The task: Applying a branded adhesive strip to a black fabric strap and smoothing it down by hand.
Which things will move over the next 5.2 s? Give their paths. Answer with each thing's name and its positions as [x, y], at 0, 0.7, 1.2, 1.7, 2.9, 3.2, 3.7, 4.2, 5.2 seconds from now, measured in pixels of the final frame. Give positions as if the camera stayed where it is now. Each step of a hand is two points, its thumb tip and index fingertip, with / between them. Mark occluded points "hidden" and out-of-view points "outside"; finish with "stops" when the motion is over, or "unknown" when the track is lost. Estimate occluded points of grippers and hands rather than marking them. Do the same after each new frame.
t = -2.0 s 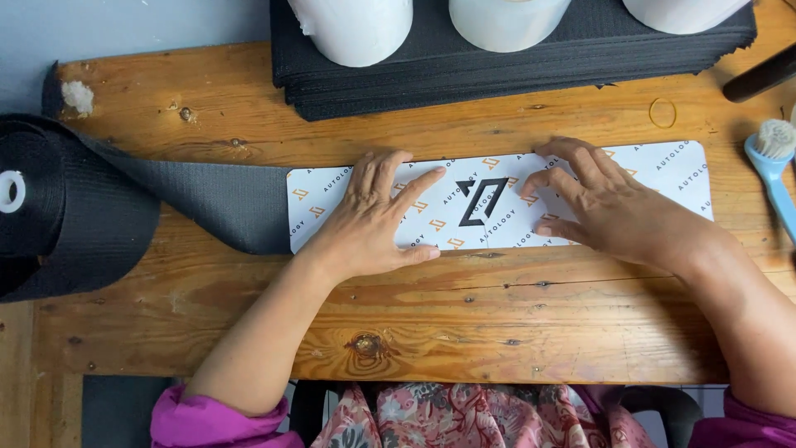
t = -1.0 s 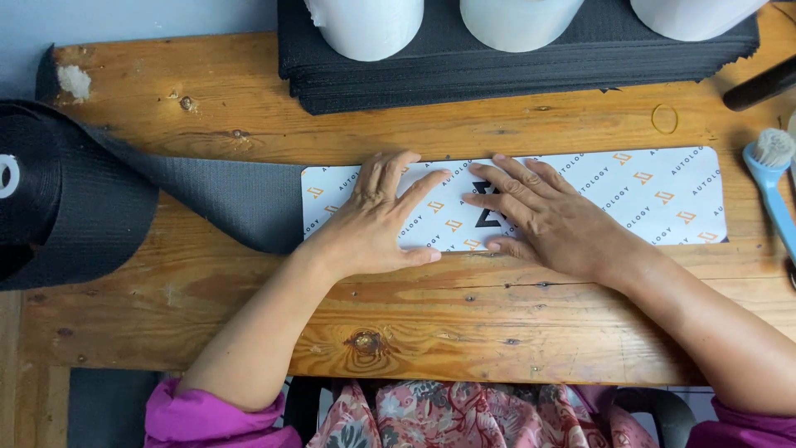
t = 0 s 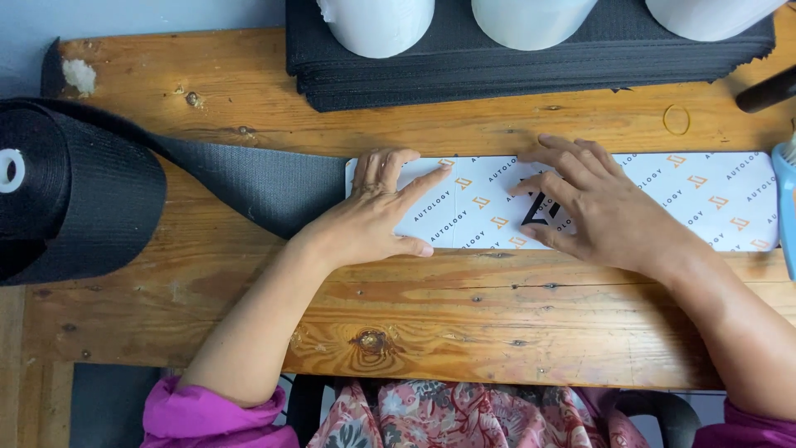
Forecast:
white branded Autology strip: [561, 203] [574, 205] [579, 204] [578, 206] [583, 202] [583, 203] [585, 200] [587, 202] [582, 197]
left hand: [427, 254]/[447, 170] [439, 256]/[454, 172] [445, 256]/[459, 170] [449, 255]/[461, 170] [449, 252]/[463, 170] [447, 253]/[462, 169] [456, 252]/[466, 177] stops
right hand: [527, 234]/[517, 193] [483, 232]/[479, 200] [490, 232]/[463, 187] [483, 235]/[457, 187] [493, 252]/[463, 191] [490, 251]/[463, 196] [502, 257]/[478, 208] [500, 254]/[477, 211] [555, 239]/[524, 168]

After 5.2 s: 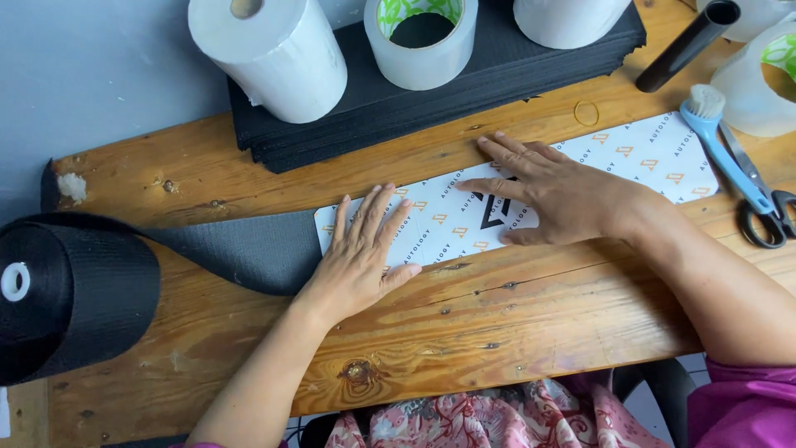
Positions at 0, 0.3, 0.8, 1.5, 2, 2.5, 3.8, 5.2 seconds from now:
white branded Autology strip: [512, 198] [496, 198] stops
left hand: [418, 268]/[409, 201] [401, 265]/[393, 202] [402, 268]/[394, 204] [414, 263]/[402, 199] stops
right hand: [503, 240]/[458, 184] [499, 255]/[453, 203] [498, 244]/[461, 209] [497, 217]/[468, 187] [497, 216]/[469, 187] [493, 224]/[472, 181] [566, 232]/[515, 154] [570, 235]/[530, 147]

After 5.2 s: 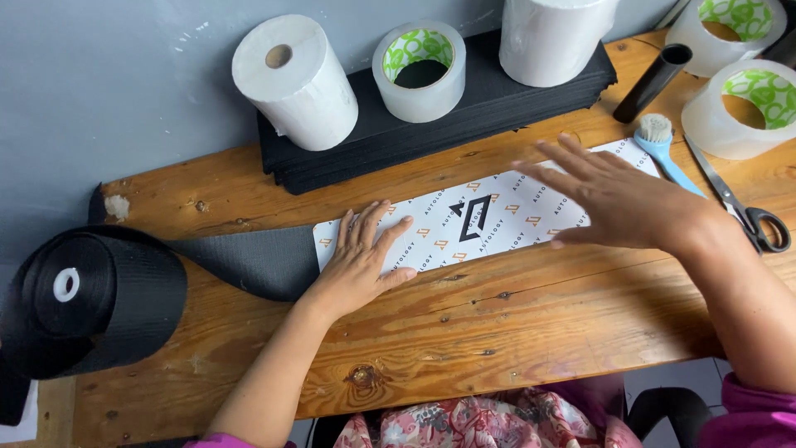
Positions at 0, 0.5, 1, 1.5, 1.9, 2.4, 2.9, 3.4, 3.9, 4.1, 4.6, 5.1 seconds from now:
white branded Autology strip: [490, 213] [487, 216] [484, 216] [488, 215] [492, 215] [518, 212] stops
roll of black fabric strap: [97, 300] [97, 300] [97, 300] [97, 300] [97, 300] [100, 297] [98, 296] [95, 296] [89, 294] [82, 295] [92, 283] [102, 242]
left hand: [412, 270]/[409, 221] [413, 273]/[407, 222] [414, 272]/[408, 221] [415, 271]/[408, 219] [411, 279]/[401, 216] [369, 287]/[364, 219] [366, 284]/[366, 221] [310, 249]/[305, 210] [265, 223]/[259, 226] [215, 228]/[196, 206] [137, 281]/[75, 265] [137, 239]/[69, 214]
right hand: [556, 246]/[516, 167] [449, 265]/[414, 216] [443, 270]/[416, 218] [431, 251]/[425, 215] [434, 249]/[428, 213] [459, 243]/[459, 209] [429, 243]/[421, 218] stops

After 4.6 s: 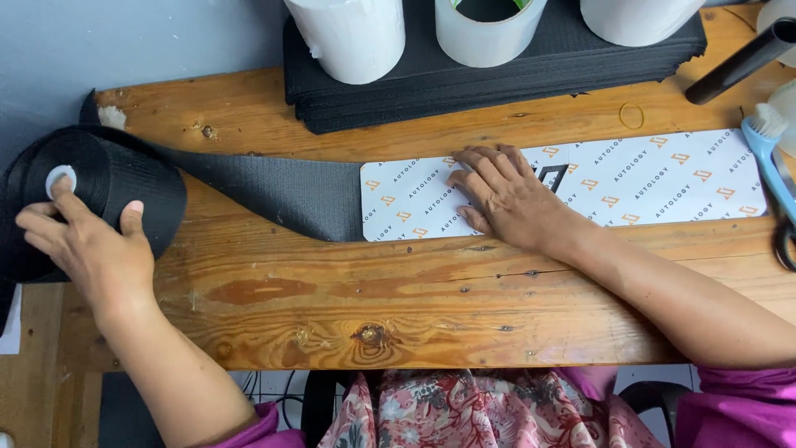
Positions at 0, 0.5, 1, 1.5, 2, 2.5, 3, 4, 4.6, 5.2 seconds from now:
white branded Autology strip: [561, 187] [559, 187] [558, 188] [544, 196] [470, 207] [461, 210] [464, 208] [463, 210] [473, 211] [473, 209]
roll of black fabric strap: [87, 203] [100, 158] [112, 159] [145, 167] [125, 158] [128, 166] stops
light blue brush: [772, 171] [772, 171] [772, 171] [772, 171] [772, 171] [772, 171] [772, 171] [685, 167] [773, 163] [773, 163]
left hand: [136, 208]/[67, 180] [139, 160]/[61, 118] [352, 168]/[343, 155] [342, 186]/[330, 172] [341, 205]/[343, 173] [374, 218]/[378, 174] [393, 233]/[400, 189] [382, 237]/[401, 194] [389, 236]/[402, 188] [391, 235]/[403, 188]
right hand: [459, 208]/[454, 177] [459, 209]/[454, 176] [460, 210]/[455, 179] [446, 218]/[443, 193] [380, 230]/[379, 204] [402, 234]/[400, 192] [483, 209]/[460, 185] [679, 195]/[701, 168] [634, 225]/[653, 176] [651, 207]/[645, 176]

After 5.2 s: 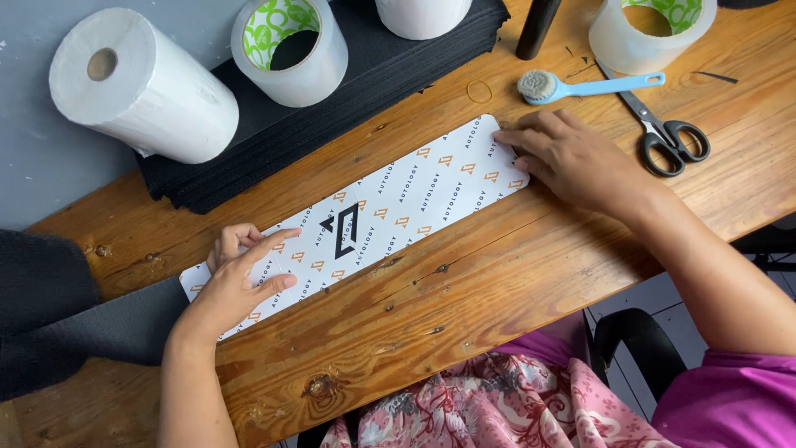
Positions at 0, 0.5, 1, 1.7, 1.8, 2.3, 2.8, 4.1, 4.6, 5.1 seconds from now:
left hand: [298, 279]/[294, 229] [293, 284]/[295, 238] [292, 286]/[295, 240] [287, 287]/[290, 240] [287, 287]/[291, 241] [289, 286]/[292, 242] [317, 273]/[298, 237] [336, 279]/[328, 229] stops
right hand: [512, 163]/[500, 136] [492, 130]/[478, 111] [495, 131]/[487, 124] [494, 128]/[486, 121] [492, 126]/[487, 120] [498, 120]/[488, 120] [495, 121]/[489, 115] [516, 124]/[497, 135] [521, 180]/[534, 192] [522, 179]/[532, 192]

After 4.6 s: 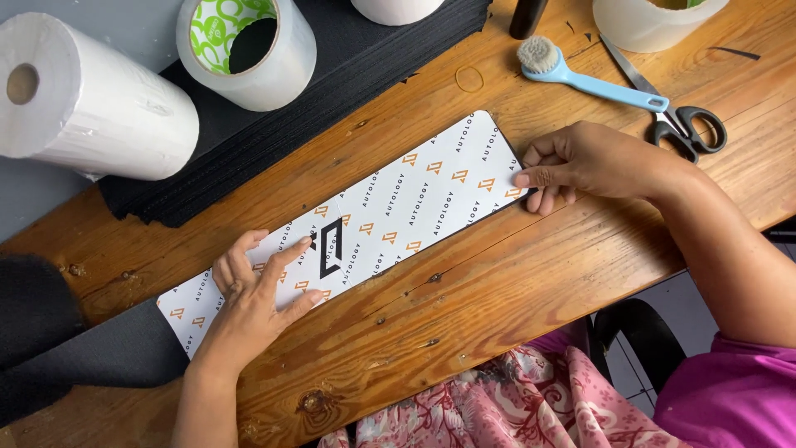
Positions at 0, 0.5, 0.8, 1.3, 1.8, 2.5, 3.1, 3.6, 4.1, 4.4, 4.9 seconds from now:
white branded Autology strip: [350, 238] [351, 239] [353, 241] [353, 240] [352, 241] [349, 243] [338, 249] [335, 246] [372, 236] [391, 220] [385, 222]
left hand: [319, 298]/[307, 243] [322, 299]/[307, 244] [324, 303]/[306, 249] [322, 301]/[307, 247] [321, 301]/[305, 247] [319, 301]/[306, 247] [318, 300]/[300, 250] [321, 298]/[300, 251] [357, 289]/[314, 232] [364, 279]/[316, 217] [188, 274]/[191, 260]
right hand: [513, 184]/[527, 197] [514, 183]/[526, 197] [514, 179]/[525, 195] [512, 168]/[527, 190] [509, 172]/[532, 189] [507, 210]/[516, 172] [364, 277]/[338, 230] [319, 296]/[325, 264] [343, 251]/[343, 238] [362, 232]/[358, 220] [368, 225]/[365, 215]

